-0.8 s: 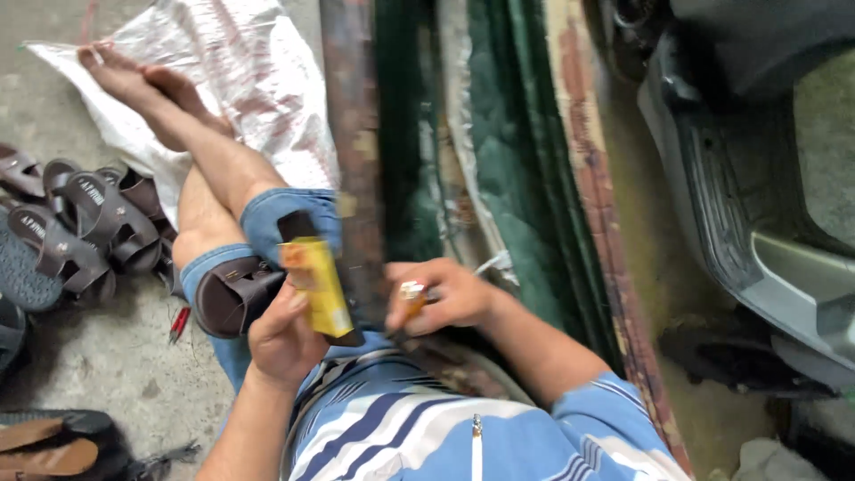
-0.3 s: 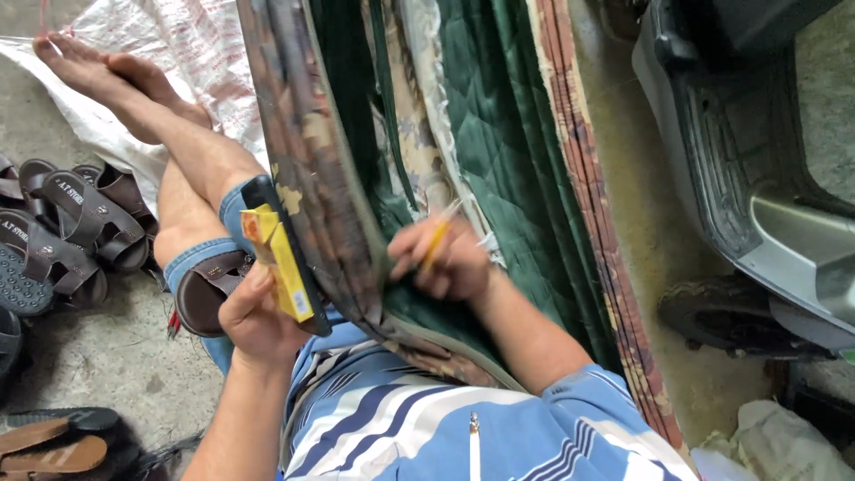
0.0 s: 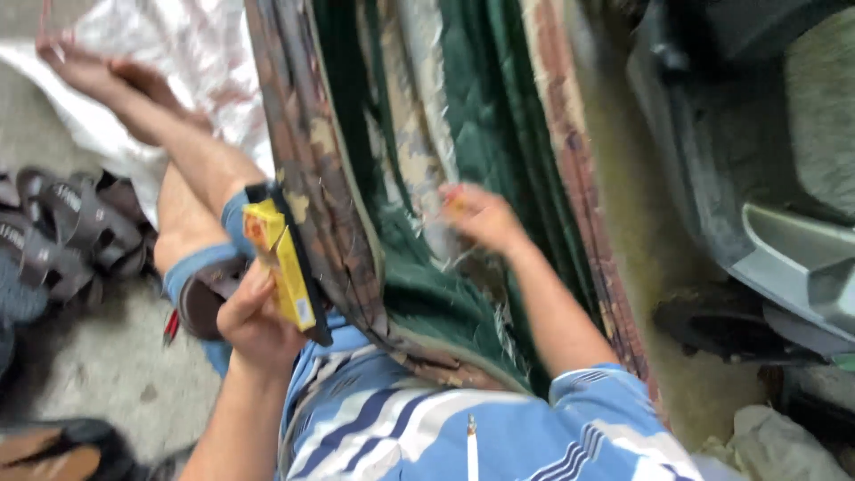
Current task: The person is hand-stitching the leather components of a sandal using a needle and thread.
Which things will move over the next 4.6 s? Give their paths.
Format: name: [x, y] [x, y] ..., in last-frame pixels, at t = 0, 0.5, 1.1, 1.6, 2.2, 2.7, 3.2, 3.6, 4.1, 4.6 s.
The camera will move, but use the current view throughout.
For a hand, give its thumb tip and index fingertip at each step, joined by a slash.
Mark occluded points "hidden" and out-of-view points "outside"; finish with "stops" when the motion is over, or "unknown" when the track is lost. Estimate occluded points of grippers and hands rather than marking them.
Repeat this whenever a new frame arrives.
yellow cigarette pack and black phone: [286, 263] [319, 241] [472, 271] [358, 181] [431, 204] [403, 221] [340, 253] [306, 266] [371, 229] [405, 228]
yellow lighter with red button: [454, 202] [705, 121] hidden hidden hidden [652, 118] [836, 57] [645, 98] [441, 155] [574, 132]
camouflage hammock with green lining: [441, 187] [555, 180] [461, 108] [488, 119] [523, 121] [523, 126] [597, 83] [499, 125] [508, 144] [533, 157]
left hand: [270, 274]/[284, 228] [309, 256]/[327, 216] [447, 289]/[447, 240] [350, 188]/[362, 166] [431, 202]/[452, 182] [384, 232]/[405, 209] [309, 260]/[355, 222] [282, 265]/[320, 237] [359, 220]/[367, 216] [400, 223]/[405, 223]
right hand: [452, 208]/[455, 195] [691, 138]/[698, 132] [441, 151]/[432, 140] [463, 137]/[455, 128] [530, 127]/[517, 127] [629, 108]/[599, 121] [757, 71]/[787, 66] [607, 118]/[645, 121] [441, 168]/[441, 151] [545, 139]/[563, 139]

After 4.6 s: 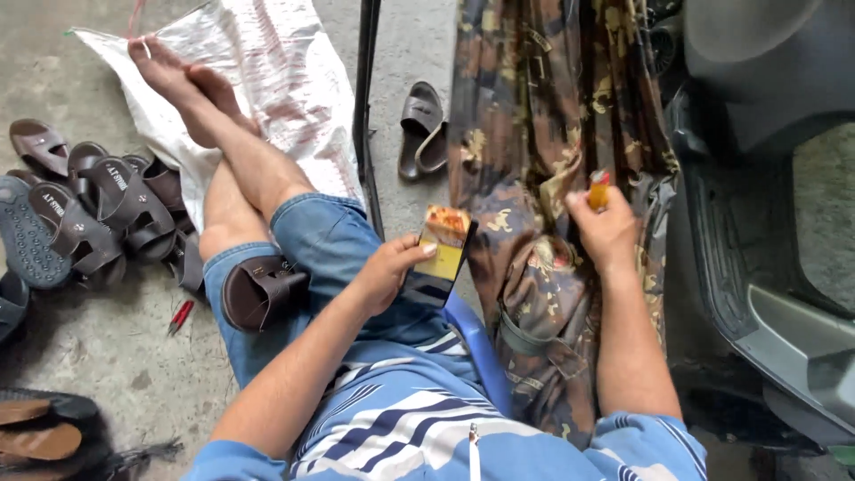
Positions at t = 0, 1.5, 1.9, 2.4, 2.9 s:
yellow cigarette pack and black phone: [440, 254] [429, 225] [466, 230] [627, 220] [452, 280]
yellow lighter with red button: [598, 191] [523, 211] [505, 214] [669, 213] [482, 263]
camouflage hammock with green lining: [558, 207] [527, 204] [538, 195] [520, 207] [548, 223]
left hand: [437, 248]/[439, 249] [424, 220]/[425, 212] [441, 226]/[449, 220] [425, 219]/[428, 209] [447, 225]/[448, 221]
right hand: [572, 193]/[588, 196] [491, 223]/[501, 225] [467, 238]/[483, 221] [625, 223]/[645, 222] [460, 298]/[462, 262]

